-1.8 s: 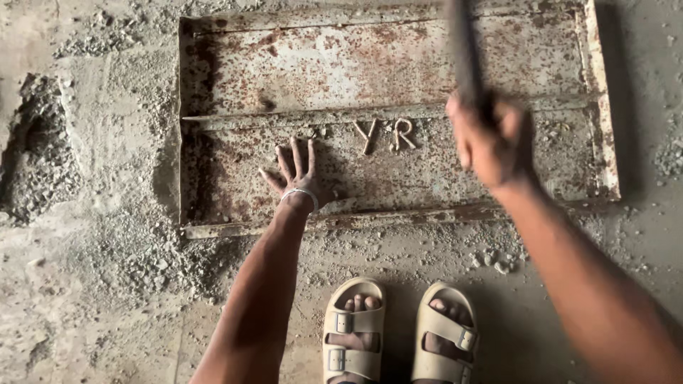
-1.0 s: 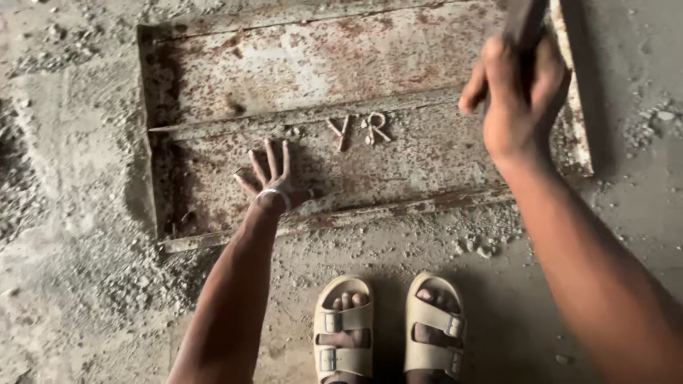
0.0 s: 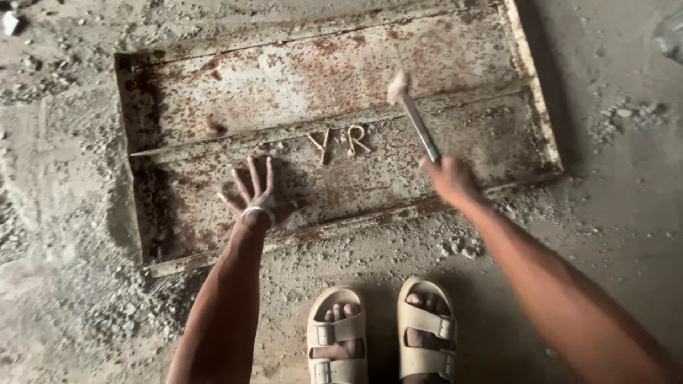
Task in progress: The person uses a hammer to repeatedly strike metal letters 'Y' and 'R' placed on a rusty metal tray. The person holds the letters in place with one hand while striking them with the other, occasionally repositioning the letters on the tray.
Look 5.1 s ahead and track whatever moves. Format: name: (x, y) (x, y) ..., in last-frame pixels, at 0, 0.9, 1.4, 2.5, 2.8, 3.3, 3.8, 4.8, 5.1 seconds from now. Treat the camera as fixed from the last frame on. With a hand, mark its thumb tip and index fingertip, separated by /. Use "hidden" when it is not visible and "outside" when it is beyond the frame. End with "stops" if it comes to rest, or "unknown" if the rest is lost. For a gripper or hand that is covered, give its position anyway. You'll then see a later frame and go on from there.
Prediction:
hammer with dark handle: (414, 115) (451, 111) (616, 36) (538, 86) (654, 50) (504, 86) (425, 120) (378, 156) (368, 159)
left hand: (313, 206)/(269, 162) (309, 197)/(270, 158) (309, 197)/(270, 162) (307, 202)/(284, 152) (329, 172)/(303, 125) (323, 161)/(295, 120) (315, 159)/(294, 117) (380, 204)/(374, 173) (363, 185)/(349, 190)
right hand: (418, 156)/(427, 173) (449, 170)/(456, 176) (536, 65)/(528, 93) (512, 137)/(514, 145) (582, 72)/(578, 95) (489, 152)/(492, 153) (426, 169)/(438, 178) (378, 191)/(383, 206) (363, 208)/(366, 200)

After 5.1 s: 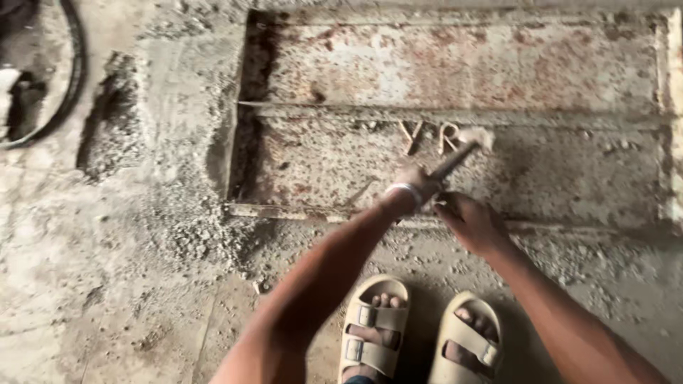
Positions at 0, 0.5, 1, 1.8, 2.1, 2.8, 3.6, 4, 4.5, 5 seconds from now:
hammer with dark handle: (456, 160) (368, 155) (312, 156) (253, 122) (252, 138) (261, 128) (177, 67) (258, 96) (260, 117) (204, 51)
left hand: (443, 185)/(425, 186) (350, 187)/(347, 183) (302, 190)/(297, 199) (270, 157)/(266, 164) (250, 154)/(253, 175) (256, 148)/(260, 172) (180, 107)/(209, 92) (258, 124)/(249, 139) (249, 133)/(252, 168) (222, 93)/(256, 116)
right hand: (440, 207)/(443, 201) (466, 232)/(478, 198) (473, 239)/(484, 199) (456, 226)/(471, 191) (401, 228)/(404, 193) (432, 182)/(442, 132) (434, 191)/(441, 152) stops

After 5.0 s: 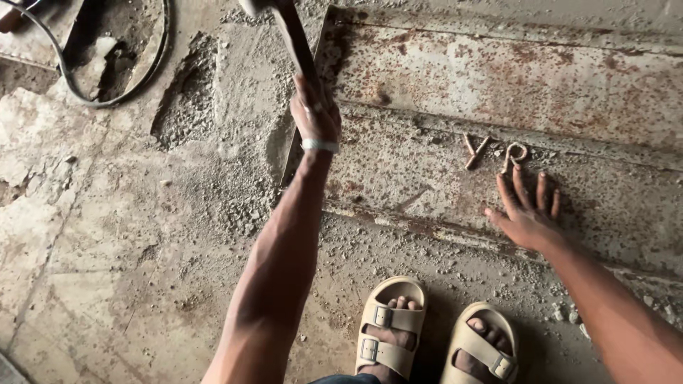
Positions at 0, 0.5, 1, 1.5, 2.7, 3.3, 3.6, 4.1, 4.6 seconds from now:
hammer with dark handle: (293, 41) (318, 49) (349, 97) (365, 114) (375, 117) (377, 61) (389, 88) (382, 138) (317, 4)
left hand: (303, 82)/(327, 108) (318, 95)/(328, 111) (336, 122)/(334, 141) (355, 128)/(335, 152) (358, 126)/(346, 145) (383, 101)/(379, 111) (368, 124)/(361, 140) (372, 155)/(350, 178) (385, 64)/(398, 93)

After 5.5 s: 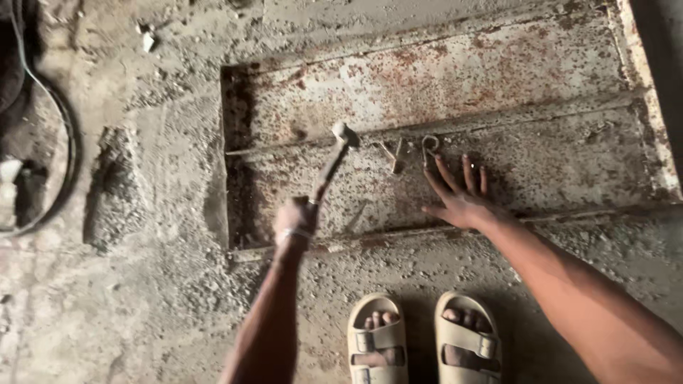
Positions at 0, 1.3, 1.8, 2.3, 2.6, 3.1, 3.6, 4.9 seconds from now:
hammer with dark handle: (333, 165) (343, 151) (267, 63) (299, 78) (343, 137) (293, 35) (351, 119) (368, 125)
left hand: (321, 183)/(313, 208) (337, 178)/(327, 201) (300, 125)/(322, 132) (310, 131)/(309, 151) (339, 156)/(331, 185) (331, 106)/(339, 125) (348, 154)/(334, 164) (354, 161)/(339, 179)

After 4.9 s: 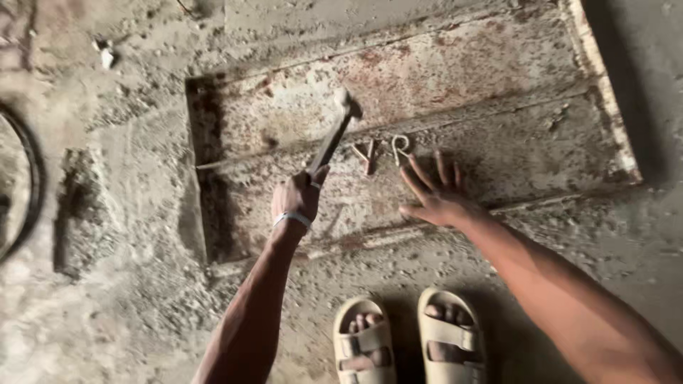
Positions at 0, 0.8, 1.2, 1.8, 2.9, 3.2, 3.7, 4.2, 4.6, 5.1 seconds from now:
hammer with dark handle: (333, 137) (289, 116) (308, 148) (178, 88) (237, 151) (54, 105) (193, 112) (270, 178) (115, 92) (271, 142)
left hand: (323, 174)/(311, 193) (292, 163)/(291, 175) (303, 180)/(294, 182) (252, 141)/(264, 147) (238, 190)/(232, 200) (195, 142)/(211, 158) (218, 167)/(241, 177) (272, 200)/(269, 230) (210, 149)/(234, 152) (263, 181)/(264, 204)
right hand: (401, 214)/(402, 172) (405, 217)/(425, 160) (407, 214)/(425, 159) (407, 214)/(423, 161) (404, 214)/(417, 162) stops

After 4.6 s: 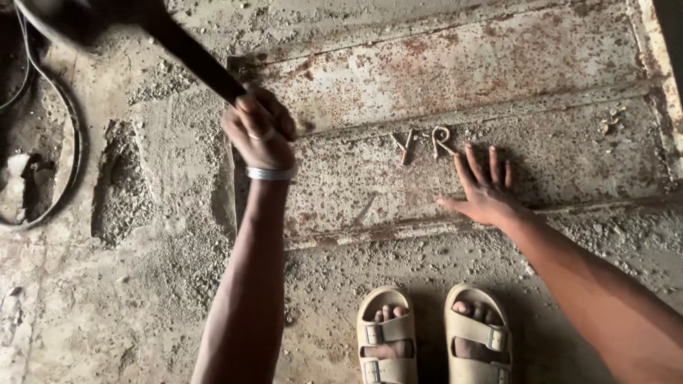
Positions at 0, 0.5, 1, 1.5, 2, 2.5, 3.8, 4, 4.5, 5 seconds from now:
hammer with dark handle: (171, 43) (314, 112) (333, 171) (252, 49) (307, 67) (344, 146) (388, 140) (384, 124) (400, 144) (443, 153)
left hand: (257, 112)/(277, 119) (304, 151)/(299, 176) (320, 190)/(303, 203) (314, 111)/(319, 127) (313, 124)/(303, 152) (338, 172)/(324, 195) (363, 159)/(357, 182) (353, 155)/(343, 172) (384, 166)/(374, 192) (434, 223)/(432, 207)
right hand: (442, 201)/(458, 154) (442, 203)/(456, 155) (444, 203)/(458, 157) (442, 203)/(456, 155) (442, 202)/(455, 155) (444, 201)/(457, 155) (446, 204)/(460, 157) (446, 204)/(460, 157) (449, 207)/(463, 161) (434, 193)/(436, 198)

